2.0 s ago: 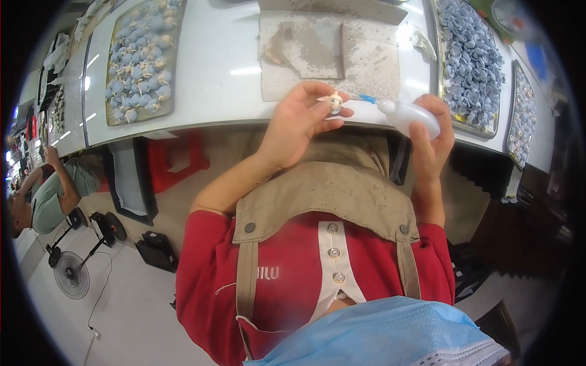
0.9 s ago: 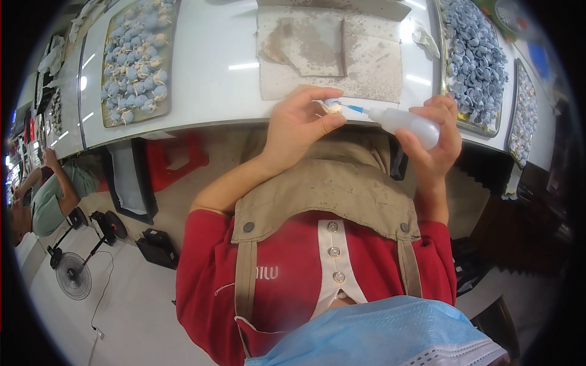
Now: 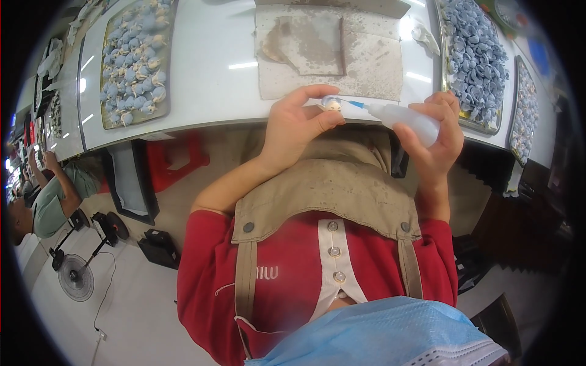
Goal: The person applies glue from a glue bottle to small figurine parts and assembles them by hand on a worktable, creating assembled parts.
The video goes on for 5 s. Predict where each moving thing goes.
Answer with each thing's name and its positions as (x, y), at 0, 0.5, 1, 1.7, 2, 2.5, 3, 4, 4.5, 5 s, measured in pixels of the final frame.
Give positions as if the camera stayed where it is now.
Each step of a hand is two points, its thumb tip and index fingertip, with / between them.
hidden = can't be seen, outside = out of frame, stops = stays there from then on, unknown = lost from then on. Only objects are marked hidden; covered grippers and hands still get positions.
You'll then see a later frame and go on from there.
translucent glue bottle with blue nozzle: (405, 121) (400, 98) (376, 49) stops
small figurine head: (327, 102) (324, 99) (334, 107) (353, 109) (353, 110) (357, 102) (350, 105) (358, 122) (354, 129) (362, 123)
blue figurine hair piece: hidden hidden hidden hidden (449, 65) (382, 109) (351, 111) (358, 127) (354, 132) (362, 125)
right hand: (396, 124)/(416, 110) (392, 107)/(409, 92) (437, 74)/(443, 72) (459, 68)/(463, 61) (452, 75)/(452, 61) (386, 114)/(399, 105) (362, 121)/(369, 112) (353, 144)/(349, 101) (348, 147)/(345, 108) (366, 129)/(355, 100)

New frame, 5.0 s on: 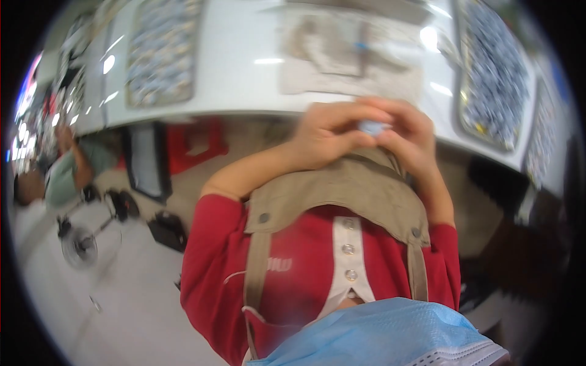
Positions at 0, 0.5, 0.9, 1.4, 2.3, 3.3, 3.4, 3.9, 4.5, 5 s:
translucent glue bottle with blue nozzle: (392, 52) (392, 52) (392, 52) (392, 53) (421, 120) (416, 125) (414, 124) (408, 116) (395, 71) (393, 56)
small figurine head: (373, 126) (155, 94) hidden hidden hidden hidden hidden hidden hidden hidden
blue figurine hair piece: (373, 129) (156, 92) hidden hidden hidden hidden hidden hidden hidden hidden
small figurine head: hidden hidden hidden outside (345, 104) (344, 105) (344, 106) (338, 103) (344, 108) (357, 112)
left hand: (369, 132)/(379, 113) (163, 88)/(149, 84) outside outside (348, 121)/(349, 91) (347, 117)/(346, 90) (348, 117)/(346, 91) (341, 111)/(339, 89) (338, 113)/(348, 96) (356, 121)/(362, 99)
right hand: (377, 133)/(368, 104) (417, 78)/(414, 63) (412, 76)/(411, 67) (399, 71)/(408, 41) (423, 118)/(430, 106) (404, 125)/(429, 113) (403, 124)/(426, 112) (400, 116)/(419, 104) (420, 66)/(424, 63) (470, 44)/(471, 40)

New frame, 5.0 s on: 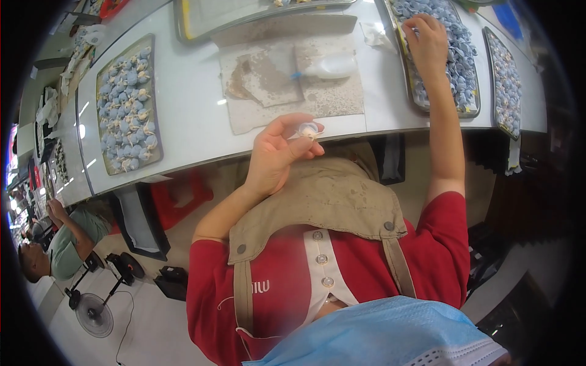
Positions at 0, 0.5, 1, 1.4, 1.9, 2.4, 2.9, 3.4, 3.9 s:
small figurine head: (308, 132) (300, 118) (300, 118) (303, 118) (300, 122) (300, 127) (307, 130) (312, 141) (316, 141)
blue figurine hair piece: hidden (320, 124) (309, 127) (305, 124) (301, 125) (301, 131) (309, 133) (313, 145) (316, 143)
left hand: (308, 140)/(310, 118) (309, 137)/(301, 104) (310, 138)/(301, 106) (309, 134)/(303, 105) (307, 133)/(303, 113) (307, 138)/(303, 117) (313, 143)/(312, 115) (317, 157)/(318, 129) (316, 155)/(328, 125)
right hand: (405, 27)/(405, 23) (327, 120)/(324, 118) (319, 123)/(317, 125) (323, 129)/(319, 115) (316, 130)/(313, 121) (316, 137)/(316, 129) (316, 140)/(318, 101) (314, 153)/(298, 123) (318, 161)/(303, 116)

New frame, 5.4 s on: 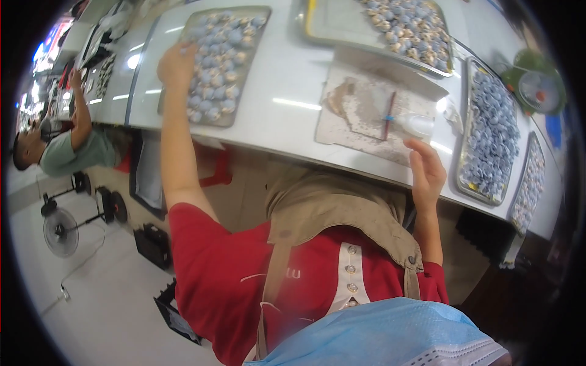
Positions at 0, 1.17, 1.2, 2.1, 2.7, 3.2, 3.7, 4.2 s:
translucent glue bottle with blue nozzle: (415, 124) (425, 142) (426, 145) (423, 175) (426, 176) (420, 137) (417, 123) (417, 123)
small figurine head: hidden (366, 140) (367, 143) (372, 157) (373, 156) (376, 159) (386, 167) (383, 167)
left hand: (192, 46)/(186, 42) (367, 149)/(371, 127) (368, 151)/(372, 130) (373, 169)/(377, 145) (373, 165)/(376, 145) (371, 160)/(377, 143) (380, 169)/(390, 155) (378, 168)/(387, 155)
right hand: (413, 153)/(412, 143) (413, 151)/(421, 139) (415, 152)/(421, 143) (411, 177)/(431, 167) (414, 177)/(433, 168) (419, 135)/(426, 130) (505, 126)/(513, 121) (501, 130)/(504, 123)

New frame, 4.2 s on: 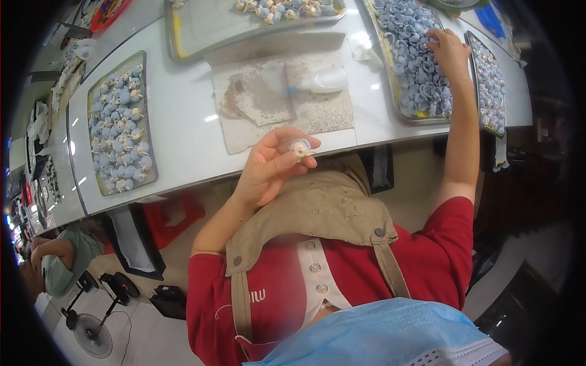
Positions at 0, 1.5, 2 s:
small figurine head: (300, 148) (302, 130) (303, 135)
blue figurine hair piece: (431, 40) (302, 128) (304, 138)
left hand: (294, 154)/(301, 134) (298, 140)/(303, 116) (308, 145)/(308, 123)
right hand: (430, 42)/(430, 34) (308, 147)/(314, 120) (320, 140)/(317, 133)

